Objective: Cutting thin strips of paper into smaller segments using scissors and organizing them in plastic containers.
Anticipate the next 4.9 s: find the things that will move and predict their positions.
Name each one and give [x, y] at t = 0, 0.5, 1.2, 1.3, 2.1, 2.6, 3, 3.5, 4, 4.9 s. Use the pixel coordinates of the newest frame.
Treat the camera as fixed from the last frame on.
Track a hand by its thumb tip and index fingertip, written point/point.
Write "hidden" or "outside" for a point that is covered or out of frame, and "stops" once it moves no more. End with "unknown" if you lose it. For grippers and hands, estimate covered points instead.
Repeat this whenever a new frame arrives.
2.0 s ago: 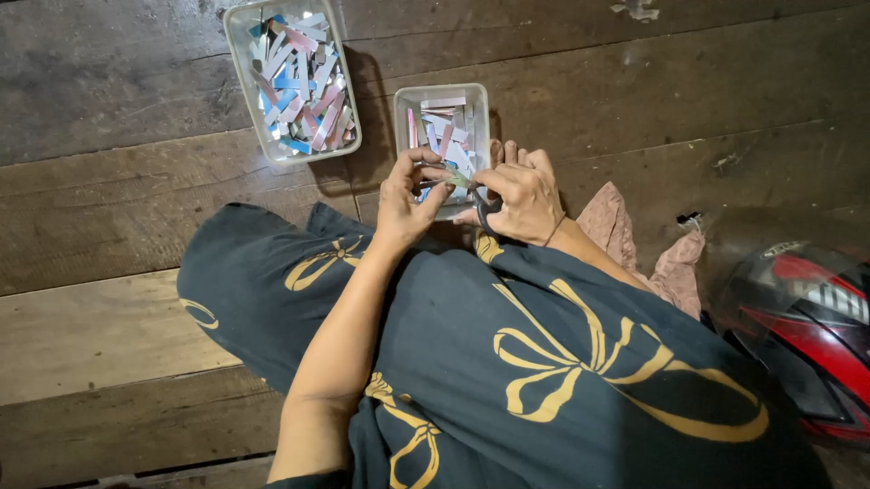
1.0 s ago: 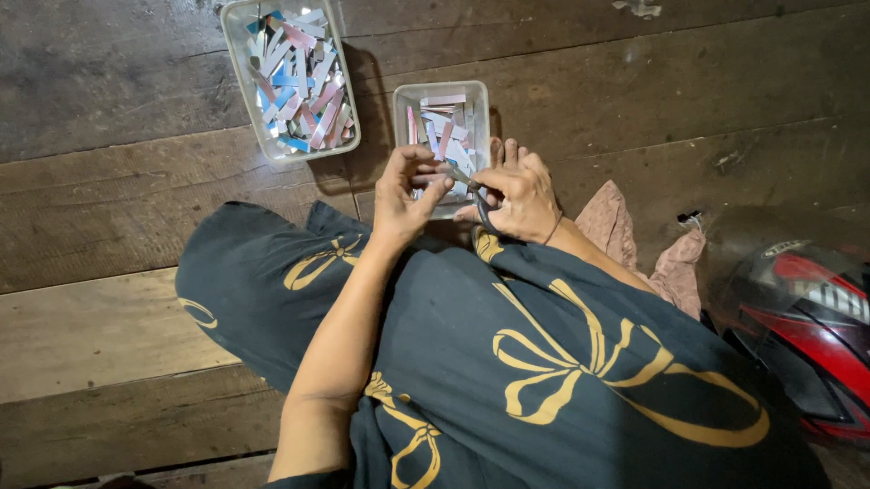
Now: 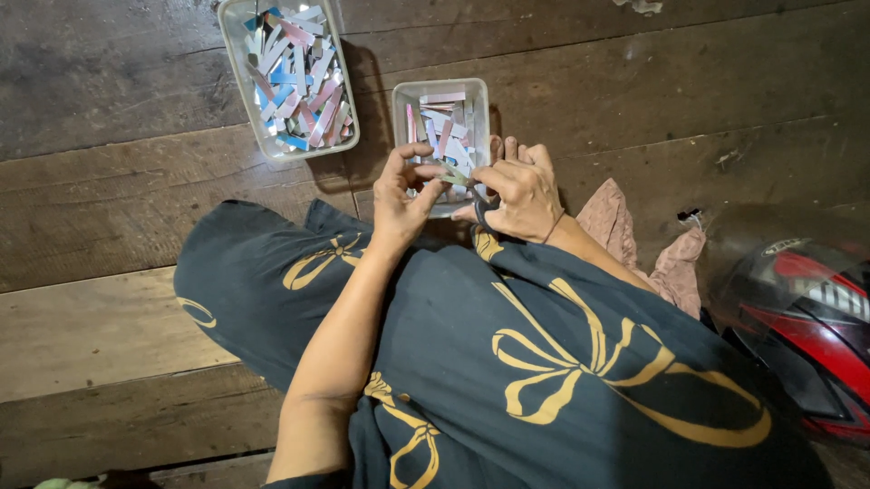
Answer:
black-handled scissors: [473, 190] [473, 190] [474, 191] [474, 191] [477, 182] [476, 193] [477, 193] [476, 194] [490, 172] [519, 165]
left hand: [448, 184]/[432, 152] [453, 186]/[434, 160] [451, 186]/[430, 161] [452, 185]/[429, 160] [450, 178]/[429, 150] [446, 191]/[436, 154] [449, 190]/[439, 155] [449, 192]/[439, 155] [340, 119]/[340, 103] [439, 150]/[457, 125]
right hand: [456, 211]/[474, 181] [457, 210]/[474, 180] [455, 209]/[473, 179] [454, 208]/[473, 179] [456, 209]/[473, 176] [455, 216]/[474, 180] [455, 217]/[475, 182] [455, 214]/[474, 183] [470, 197]/[489, 168] [506, 179]/[512, 157]

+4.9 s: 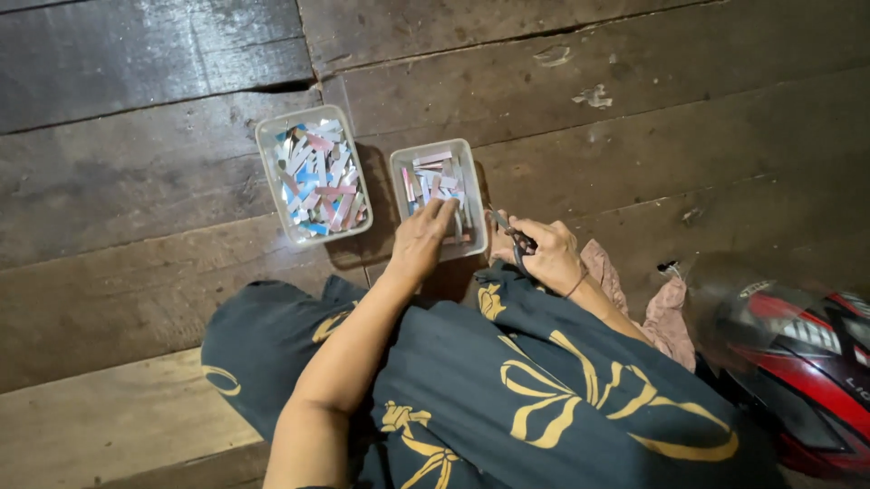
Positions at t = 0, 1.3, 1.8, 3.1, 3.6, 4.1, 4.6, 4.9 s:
black-handled scissors: [511, 232] [468, 232] [469, 234] [466, 235] [472, 226] [471, 234] stops
left hand: [440, 224]/[455, 202] [442, 223]/[427, 198] [448, 229]/[433, 207] [449, 229]/[429, 213] [451, 228]/[431, 207] [449, 231]/[436, 199] [448, 238]/[440, 207] [448, 237]/[442, 208]
right hand: [501, 245]/[505, 226] [451, 254]/[466, 224] [448, 252]/[468, 224] [448, 255]/[466, 229] [454, 249]/[470, 225] [453, 259]/[468, 228] stops

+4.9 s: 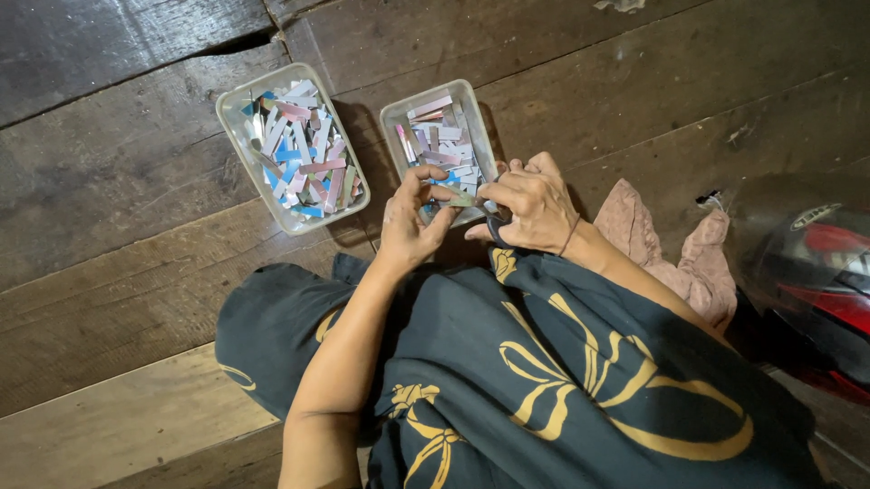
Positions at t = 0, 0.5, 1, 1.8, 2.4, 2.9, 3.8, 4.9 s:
thin shiny paper strip: [461, 200] [436, 186] [433, 188] [458, 194] stops
left hand: [458, 210]/[447, 179] [447, 191]/[430, 173] [444, 188]/[430, 177] [459, 203]/[437, 173] [457, 205]/[437, 178] stops

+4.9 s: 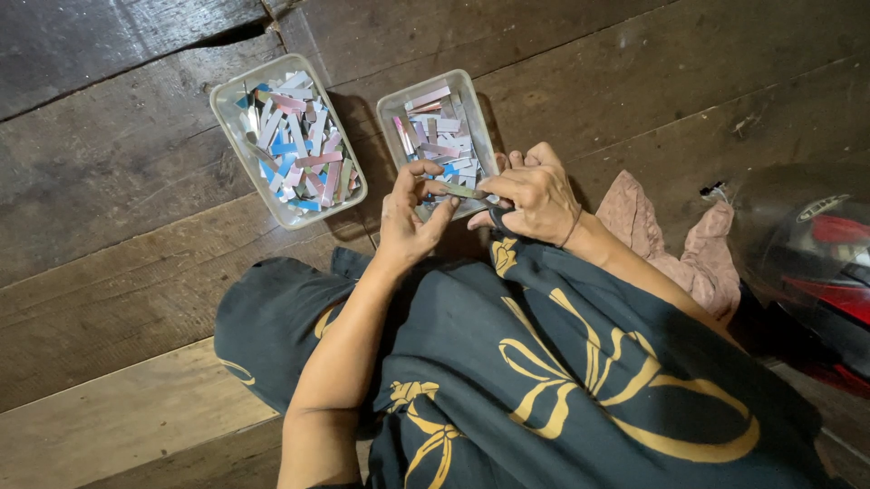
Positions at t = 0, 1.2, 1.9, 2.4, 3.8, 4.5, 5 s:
black-handled scissors: [487, 204] [499, 169] [479, 184] [482, 203] [483, 203] [483, 183] [484, 199]
thin shiny paper strip: [461, 192] [346, 153] stops
left hand: [456, 204]/[440, 172] [449, 208]/[454, 179] [456, 192]/[449, 174] [468, 195]/[459, 181] [465, 198]/[455, 188] [458, 191]/[446, 160] [456, 199]/[437, 165]
right hand: [465, 221]/[479, 190] [481, 196]/[498, 161] [468, 216]/[482, 184] [463, 223]/[479, 188] [463, 221]/[480, 190] [469, 216]/[484, 186] [468, 230]/[479, 193]

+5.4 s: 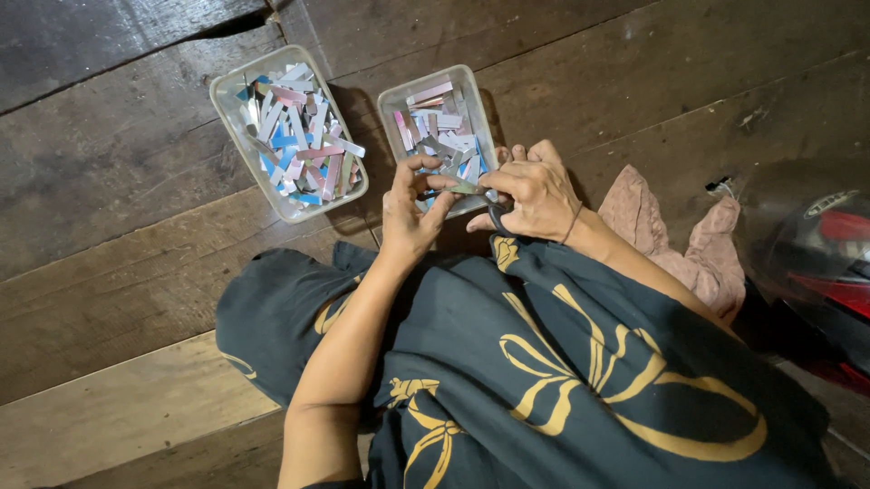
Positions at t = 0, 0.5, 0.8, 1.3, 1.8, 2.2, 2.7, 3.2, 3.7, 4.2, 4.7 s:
black-handled scissors: [485, 197] [488, 197] [481, 182] [489, 183] [489, 191] [461, 193] [471, 200] [473, 201] [477, 182] [478, 202] [480, 205]
thin shiny paper strip: [462, 187] [437, 182] [428, 181] [433, 177] [428, 182] [437, 186] [452, 191] [452, 189] [445, 185] [454, 195] [454, 197]
left hand: [455, 194]/[437, 163] [440, 186]/[423, 173] [432, 186]/[420, 178] [435, 185]/[427, 171] [434, 184]/[422, 166] [437, 187]/[413, 161] [444, 195]/[421, 176] [444, 194]/[422, 182] [447, 192]/[418, 174] [451, 200]/[425, 176] [450, 200]/[425, 179]
right hand: [467, 224]/[480, 186] [470, 221]/[475, 185] [482, 215]/[481, 194] [478, 205]/[483, 196] [474, 208]/[477, 179] [452, 229]/[466, 191] [455, 227]/[466, 188] [458, 225]/[470, 191] [462, 218]/[477, 181] [460, 233]/[472, 189] [462, 229]/[474, 190]

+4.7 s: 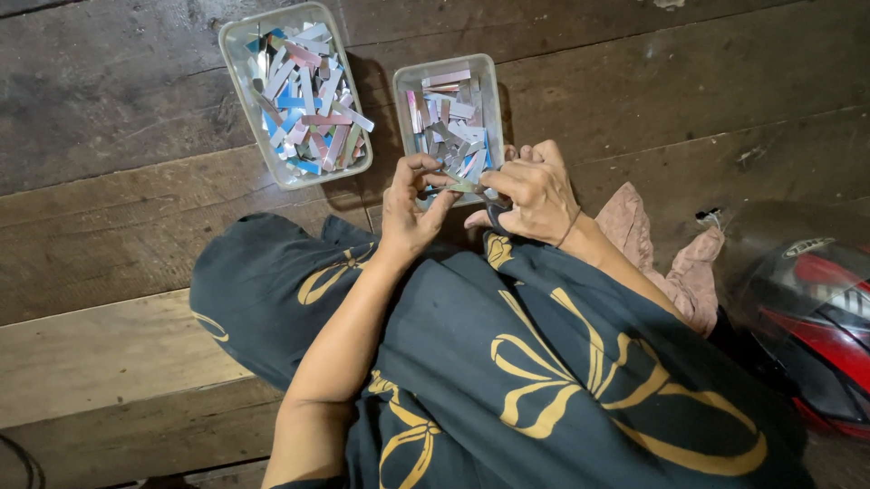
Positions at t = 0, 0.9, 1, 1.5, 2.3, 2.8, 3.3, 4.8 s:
black-handled scissors: [487, 200] [517, 154] [513, 154] [509, 160] [489, 177] [485, 192] [486, 194] [493, 172]
left hand: [457, 190]/[436, 165] [432, 155]/[441, 149] [449, 157]/[450, 144] [459, 154]/[457, 150] [449, 169]/[438, 166] [468, 181]/[462, 171] [469, 185]/[462, 175] [462, 174]/[448, 137]
right hand: [465, 221]/[482, 184] [489, 178]/[512, 147] [487, 179]/[509, 149] [486, 188]/[505, 156] [471, 216]/[489, 172] [461, 222]/[482, 177] [460, 220]/[481, 177] [473, 209]/[493, 170]

